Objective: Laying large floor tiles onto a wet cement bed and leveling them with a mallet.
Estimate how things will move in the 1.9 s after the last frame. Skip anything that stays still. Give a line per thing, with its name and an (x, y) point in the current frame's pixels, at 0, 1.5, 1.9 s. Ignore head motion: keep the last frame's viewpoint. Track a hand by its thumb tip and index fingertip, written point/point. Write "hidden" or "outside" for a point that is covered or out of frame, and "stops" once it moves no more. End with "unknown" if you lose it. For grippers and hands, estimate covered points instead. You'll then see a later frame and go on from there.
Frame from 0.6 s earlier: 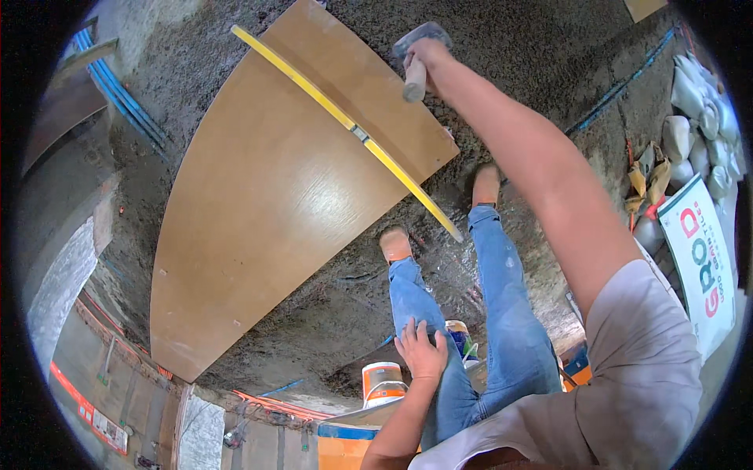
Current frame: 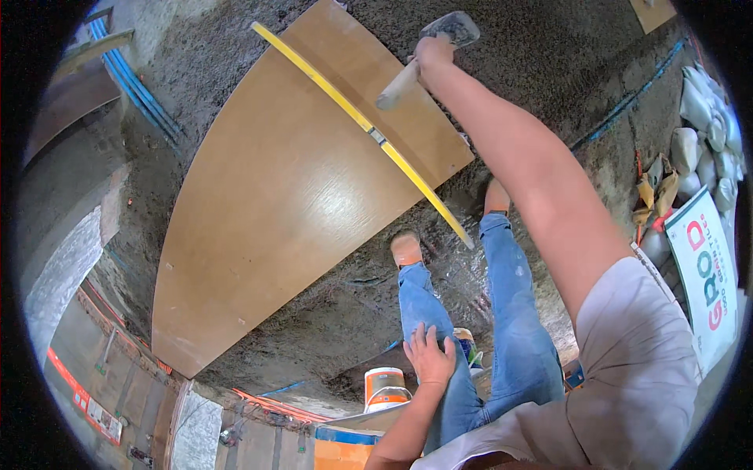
rubber mallet with pale handle: (433, 49) (260, 222) (260, 222)
right hand: (420, 44)/(415, 45) (265, 348)/(268, 353) (448, 347)/(447, 337)

